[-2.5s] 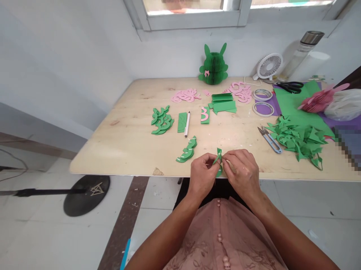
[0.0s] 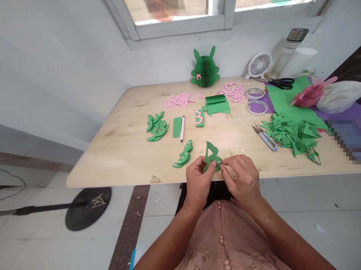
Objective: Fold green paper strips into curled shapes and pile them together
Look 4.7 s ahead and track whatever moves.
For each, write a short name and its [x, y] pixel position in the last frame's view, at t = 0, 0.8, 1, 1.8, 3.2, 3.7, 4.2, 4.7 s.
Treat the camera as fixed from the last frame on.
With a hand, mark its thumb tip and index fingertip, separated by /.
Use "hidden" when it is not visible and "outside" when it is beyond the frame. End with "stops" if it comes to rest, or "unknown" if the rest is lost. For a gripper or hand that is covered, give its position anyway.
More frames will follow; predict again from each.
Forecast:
green scalloped paper cutout: [212, 157] [213, 158] [213, 158] [214, 158] [222, 162] [224, 164] [223, 164] [221, 166]
left hand: [218, 162]/[218, 161] [219, 165]/[219, 162] [219, 165]/[219, 164] [219, 166]/[219, 165] [227, 168]/[225, 165] [220, 164]/[221, 166] [224, 165]/[220, 169] [220, 163]/[220, 170]
right hand: [223, 166]/[222, 167] [222, 164]/[221, 168] [222, 165]/[220, 168] [222, 164]/[221, 169] [226, 159]/[222, 163] [225, 159]/[223, 164] [227, 158]/[222, 164] [222, 162]/[220, 161]

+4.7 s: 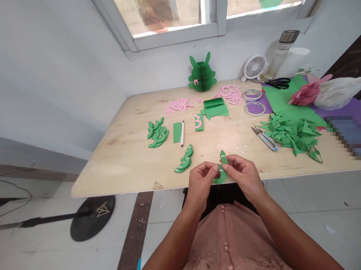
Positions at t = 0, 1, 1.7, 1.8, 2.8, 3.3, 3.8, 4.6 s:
green scalloped paper cutout: [222, 169] [221, 175] [223, 171] [224, 169] [223, 162] [223, 160] [219, 159] [213, 155]
left hand: [220, 166]/[220, 173] [221, 170]/[220, 177] [226, 174]/[223, 179] [226, 176]/[224, 179] [217, 172]/[216, 177] [213, 170]/[212, 167] [223, 165]/[221, 159] [215, 159]/[215, 155]
right hand: [222, 165]/[220, 164] [223, 156]/[225, 164] [223, 157]/[224, 163] [225, 156]/[226, 162] [222, 165]/[222, 171] [222, 166]/[225, 175] [222, 167]/[220, 171] [216, 166]/[213, 165]

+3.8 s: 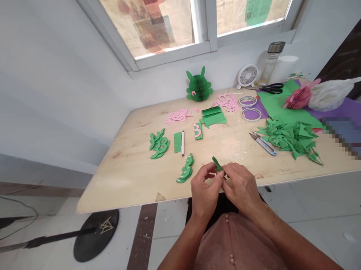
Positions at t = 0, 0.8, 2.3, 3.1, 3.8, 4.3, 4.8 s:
green scalloped paper cutout: [218, 167] [213, 163] [211, 165] [214, 164] [216, 167] stops
left hand: [222, 173]/[220, 166] [214, 167]/[214, 163] [214, 170]/[214, 164] [218, 169]/[216, 164] [214, 168]/[213, 162] stops
right hand: [221, 174]/[220, 178] [216, 174]/[213, 173] [213, 174]/[212, 176] [215, 174]/[213, 176] [219, 173]/[217, 175] stops

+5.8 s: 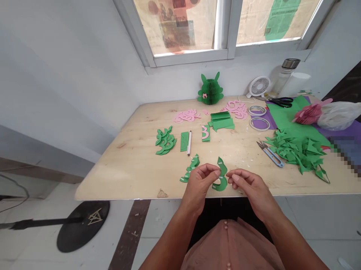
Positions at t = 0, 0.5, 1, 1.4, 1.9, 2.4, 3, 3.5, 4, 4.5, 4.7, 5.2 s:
green scalloped paper cutout: [222, 175] [224, 183] [225, 184] [225, 185] [223, 183] [225, 173] stops
left hand: [223, 171]/[221, 173] [226, 171]/[225, 176] [226, 174]/[224, 177] [227, 174]/[224, 177] [225, 174]/[224, 177] [224, 177]/[228, 179] stops
right hand: [231, 176]/[226, 176] [228, 178]/[227, 182] [228, 179]/[228, 183] [228, 179]/[228, 183] [233, 176]/[230, 174] [230, 176]/[226, 173] [229, 176]/[225, 176] [229, 176]/[225, 177] [230, 176]/[226, 177] [230, 176]/[227, 178] stops

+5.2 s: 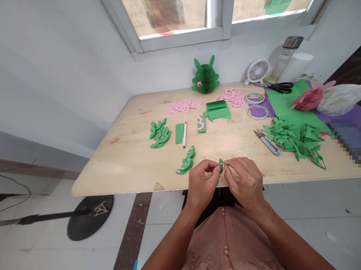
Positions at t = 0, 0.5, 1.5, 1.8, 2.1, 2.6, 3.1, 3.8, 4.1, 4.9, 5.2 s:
green scalloped paper cutout: [221, 166] [221, 165] [220, 164] [220, 165] [218, 176] [221, 177] [222, 180] [225, 179] [223, 177] [224, 169] [224, 169]
left hand: [217, 168]/[221, 171] [218, 169]/[221, 173] [218, 168]/[221, 171] [218, 168]/[220, 172] [220, 168]/[219, 171] [225, 168]/[222, 171] [225, 168]/[224, 174] [227, 175]/[227, 177] [225, 172]/[224, 172] [222, 168]/[221, 172] [222, 168]/[222, 172]
right hand: [227, 166]/[224, 167] [225, 167]/[223, 168] [224, 165]/[221, 168] [225, 165]/[223, 169] [237, 158]/[236, 162] [232, 161]/[227, 163] [226, 164]/[225, 154] [227, 162]/[227, 153] [230, 159]/[227, 154] [226, 164]/[226, 152] [227, 162]/[226, 151]

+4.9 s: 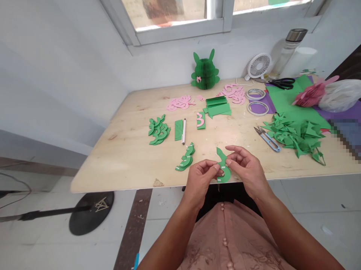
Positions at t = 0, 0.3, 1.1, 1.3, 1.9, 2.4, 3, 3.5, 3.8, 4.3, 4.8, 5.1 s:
green scalloped paper cutout: [223, 166] [223, 166] [222, 164] [222, 164] [222, 166] [221, 169] [215, 162] stops
right hand: [226, 160]/[226, 148] [227, 159]/[225, 148] [222, 162]/[221, 149] [222, 162]/[221, 150] [223, 164]/[222, 151] [222, 165]/[220, 152] [222, 169]/[219, 170] stops

